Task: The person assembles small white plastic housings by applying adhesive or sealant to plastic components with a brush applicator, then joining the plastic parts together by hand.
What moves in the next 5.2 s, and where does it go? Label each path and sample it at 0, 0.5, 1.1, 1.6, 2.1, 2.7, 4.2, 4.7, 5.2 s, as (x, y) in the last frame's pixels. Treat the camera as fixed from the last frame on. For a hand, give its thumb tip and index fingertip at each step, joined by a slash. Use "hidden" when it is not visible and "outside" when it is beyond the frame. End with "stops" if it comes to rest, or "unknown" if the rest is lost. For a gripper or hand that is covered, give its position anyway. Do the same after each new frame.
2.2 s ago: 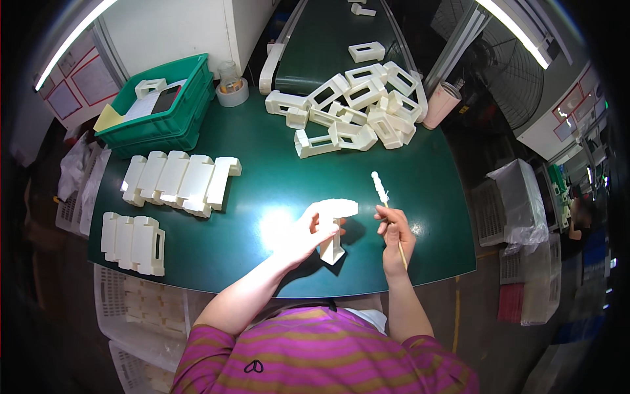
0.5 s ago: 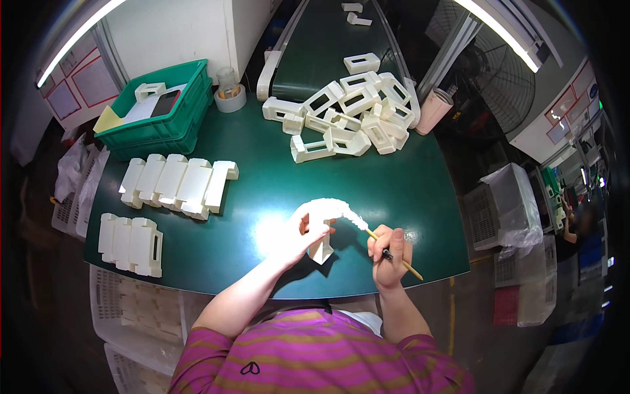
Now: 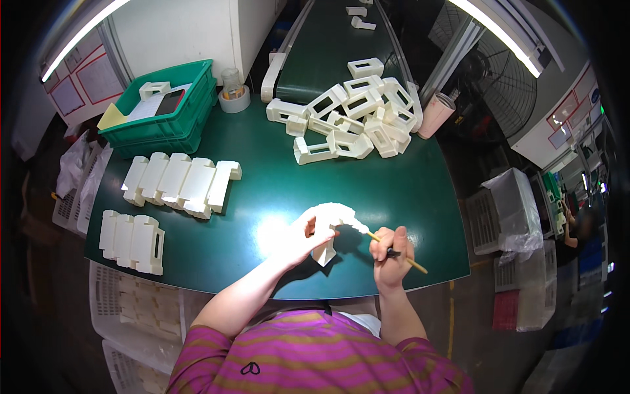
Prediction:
white plastic housing: (326, 230) (330, 229) (326, 215) (319, 213) (314, 212) (318, 216) stops
wooden swab stick with white tip: (386, 244) (396, 234) (394, 229) (387, 235) (374, 238) (379, 226) (373, 225) stops
black craft knife: (393, 253) (403, 244) (403, 245) (396, 247) (388, 245) (385, 241) (380, 242) stops
left hand: (332, 234)/(333, 210) (329, 239)/(335, 214) (331, 230)/(325, 201) (305, 205)/(321, 194) (297, 200)/(319, 193) (302, 203)/(323, 197) (301, 204)/(314, 205) unknown
right hand: (407, 231)/(382, 256) (416, 216)/(407, 247) (420, 224)/(395, 248) (411, 225)/(388, 249) (397, 223)/(381, 250) (398, 216)/(390, 237) (389, 216)/(385, 236) stops

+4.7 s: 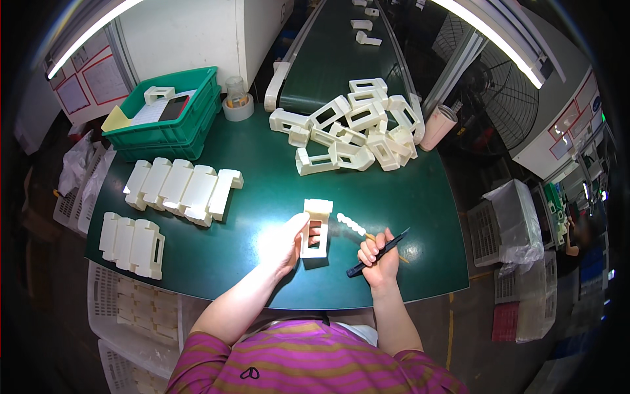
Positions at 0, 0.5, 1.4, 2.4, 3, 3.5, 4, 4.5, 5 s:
white plastic housing: (316, 228) (317, 230) (326, 239) (325, 238) (325, 237) (324, 239) (323, 239) (318, 231) (284, 230)
wooden swab stick with white tip: (372, 237) (373, 238) (359, 246) (362, 247) (374, 234) (371, 244) (382, 235) (373, 250) (370, 247)
black craft knife: (379, 254) (379, 254) hidden (358, 263) (367, 233) (363, 240) (374, 232) (373, 246) (373, 259)
right hand: (388, 229)/(383, 249) (388, 229)/(383, 249) (360, 244)/(351, 257) (368, 240)/(357, 256) (366, 231)/(365, 227) (357, 240)/(362, 234) (371, 231)/(373, 228) (386, 238)/(367, 254) (381, 234)/(366, 255)

